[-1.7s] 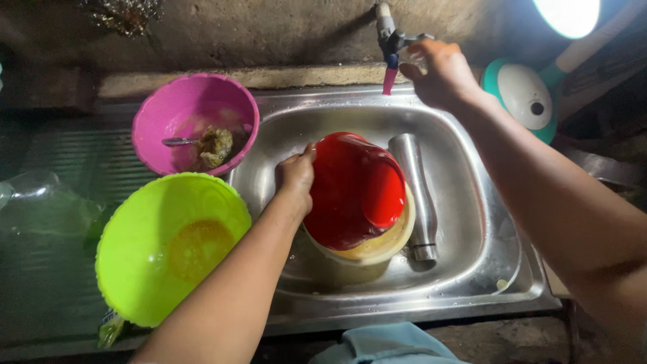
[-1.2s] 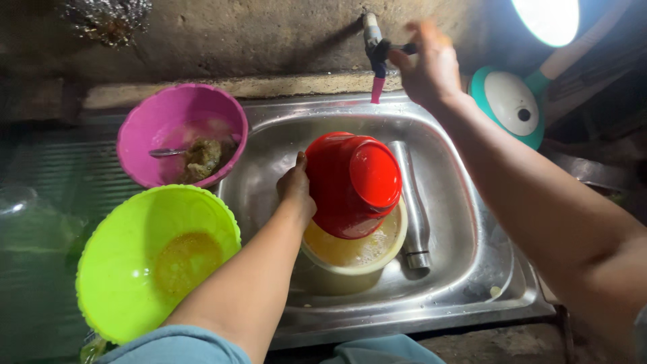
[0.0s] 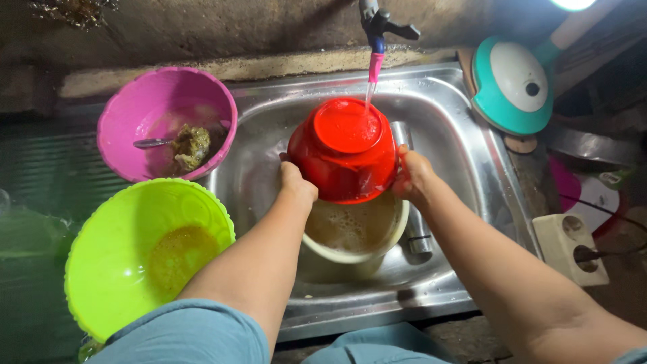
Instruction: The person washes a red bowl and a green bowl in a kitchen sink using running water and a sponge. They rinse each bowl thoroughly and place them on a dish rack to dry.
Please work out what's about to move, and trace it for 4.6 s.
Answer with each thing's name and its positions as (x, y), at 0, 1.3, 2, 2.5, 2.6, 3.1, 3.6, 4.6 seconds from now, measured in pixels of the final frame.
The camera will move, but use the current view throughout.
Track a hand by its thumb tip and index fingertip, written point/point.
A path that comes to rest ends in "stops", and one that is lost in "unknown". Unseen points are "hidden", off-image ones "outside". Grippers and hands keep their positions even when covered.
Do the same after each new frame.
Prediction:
red plastic bowl: (343, 150) (351, 151) (371, 173) (344, 158) (345, 152) (366, 140) (375, 166) (366, 158)
left hand: (280, 154)/(298, 152) (382, 179)/(382, 147) (345, 118)/(352, 130) (387, 135)/(384, 129) (392, 155)/(395, 143) (346, 120)/(323, 107) (338, 120)/(341, 120) (317, 163)/(324, 157)
right hand: (398, 145)/(385, 151) (392, 157)/(390, 154) (420, 161)/(411, 153) (391, 142)/(384, 137) (391, 143)/(384, 140) (398, 168)/(393, 158) (405, 187)/(405, 183) (433, 90)/(420, 117)

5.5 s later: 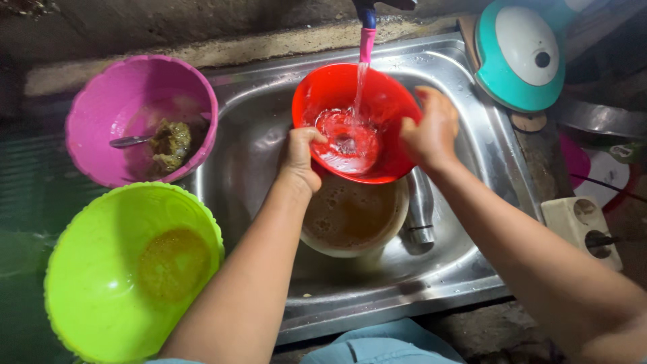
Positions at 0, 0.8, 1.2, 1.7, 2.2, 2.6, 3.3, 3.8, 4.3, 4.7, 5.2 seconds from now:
red plastic bowl: (356, 124) (338, 115) (339, 118) (337, 138) (401, 103) (393, 104) (394, 107) (363, 99) (343, 101) (334, 101) (327, 100)
left hand: (323, 135)/(329, 122) (313, 120)/(298, 84) (317, 121)/(305, 90) (293, 132)/(307, 129) (362, 127)/(349, 80) (364, 141)/(375, 102) (344, 98)/(319, 80) (335, 113)/(344, 110) (326, 112)/(328, 110) (313, 110)/(305, 94) (303, 109)/(301, 98)
right hand: (410, 112)/(420, 85) (350, 131)/(344, 127) (347, 135)/(345, 135) (396, 180)/(377, 152) (405, 162)/(406, 154) (406, 160)/(404, 157) (403, 164)/(410, 156) (370, 142)/(368, 141) (321, 142)/(315, 130) (336, 134)/(335, 139) (339, 128)/(339, 121)

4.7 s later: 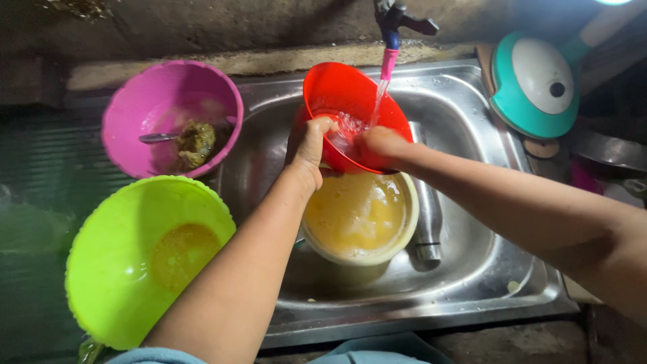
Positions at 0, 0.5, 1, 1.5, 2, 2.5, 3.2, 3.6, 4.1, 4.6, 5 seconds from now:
red plastic bowl: (356, 117) (350, 116) (353, 126) (393, 140) (435, 95) (387, 133) (365, 130) (368, 134) (370, 135) (371, 135) (366, 134)
left hand: (337, 125)/(328, 110) (327, 123)/(325, 114) (321, 124)/(332, 126) (359, 149)/(359, 152) (406, 137)/(424, 128) (357, 145)/(364, 139) (334, 140)/(347, 141) (337, 148)/(348, 140) (338, 152)/(348, 149) stops
right hand: (352, 150)/(350, 155) (355, 144)/(355, 138) (368, 139)/(366, 133) (432, 183)/(428, 172) (426, 153)/(433, 152) (388, 154)/(385, 138) (359, 173)/(351, 170) (365, 148)/(363, 135) (349, 144)/(342, 128) (342, 151)/(326, 136) (354, 176)/(349, 174)

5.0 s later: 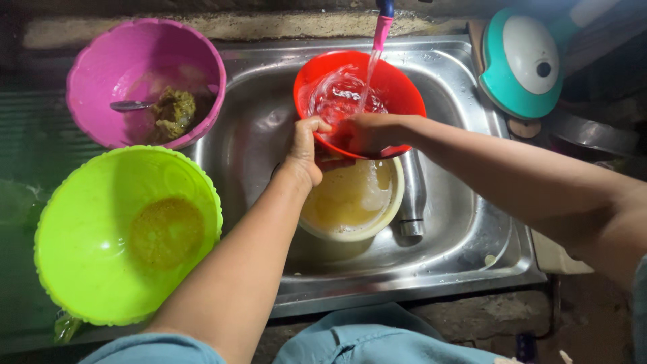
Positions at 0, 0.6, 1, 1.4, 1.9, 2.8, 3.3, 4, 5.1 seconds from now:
red plastic bowl: (359, 105) (362, 110) (363, 110) (366, 111) (370, 111) (336, 120) (354, 107) (349, 116) (362, 103)
left hand: (328, 123)/(340, 124) (327, 129)/(341, 131) (326, 131)/(336, 130) (327, 133)/(340, 132) (325, 136)/(337, 131) (378, 95)/(349, 57) (411, 82)/(392, 51) (400, 92)/(384, 66) (389, 50)/(370, 54)
right hand: (343, 149)/(338, 147) (344, 155)/(340, 152) (367, 133)/(357, 118) (338, 124)/(324, 107) (333, 135)/(320, 111) (390, 83)/(370, 85) (405, 103)/(394, 96) (397, 97)/(385, 92) (417, 86)/(397, 83)

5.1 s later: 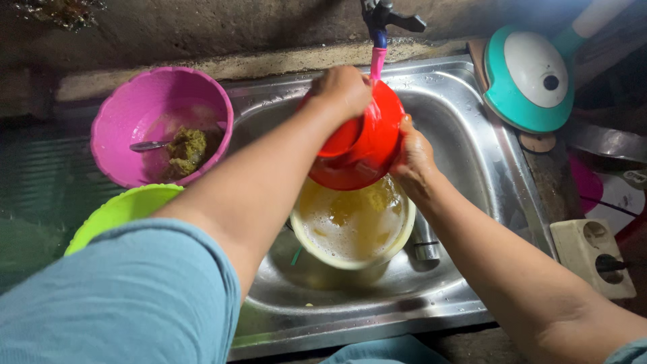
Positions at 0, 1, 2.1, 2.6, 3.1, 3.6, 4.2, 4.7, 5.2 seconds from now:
red plastic bowl: (351, 133) (332, 129) (329, 167) (377, 143) (394, 151) (396, 143) (369, 130) (311, 140) (302, 135)
left hand: (371, 82)/(355, 86) (271, 128)/(281, 131) (258, 120)/(265, 152) (326, 147)/(334, 128) (359, 145)/(363, 135) (361, 147)/(366, 130) (336, 162)/(355, 149) (292, 164)/(301, 148) (282, 159)/(287, 149)
right hand: (405, 114)/(385, 112) (385, 98)/(374, 97) (376, 112)/(347, 127) (473, 113)/(440, 89) (430, 184)/(433, 167) (429, 193)/(415, 168) (386, 190)/(382, 181) (323, 182)/(319, 170) (324, 162)/(318, 149)

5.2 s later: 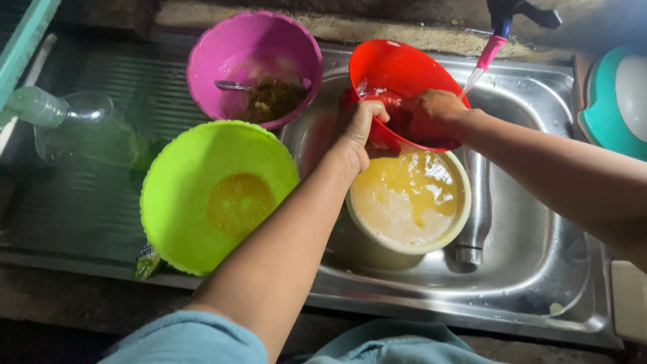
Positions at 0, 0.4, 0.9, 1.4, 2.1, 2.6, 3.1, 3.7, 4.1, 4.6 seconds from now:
red plastic bowl: (408, 96) (403, 95) (406, 94) (414, 99) (412, 103) (420, 109) (418, 112) (411, 115) (417, 117) (417, 109)
left hand: (384, 113)/(385, 107) (383, 112)/(382, 109) (382, 117)/(384, 111) (392, 120)/(386, 108) (384, 122)/(392, 113) (386, 130)/(401, 125) (384, 135)/(400, 130) (380, 140)/(401, 137) (383, 140)/(397, 141) (382, 139)/(394, 142)
right hand: (405, 133)/(401, 120) (393, 105)/(377, 89) (392, 119)/(368, 99) (393, 116)/(379, 105) (424, 115)/(420, 106) (416, 107)/(406, 95) (401, 112)/(390, 99) (423, 119)/(410, 111) (392, 135)/(376, 118) (383, 135)/(389, 147)

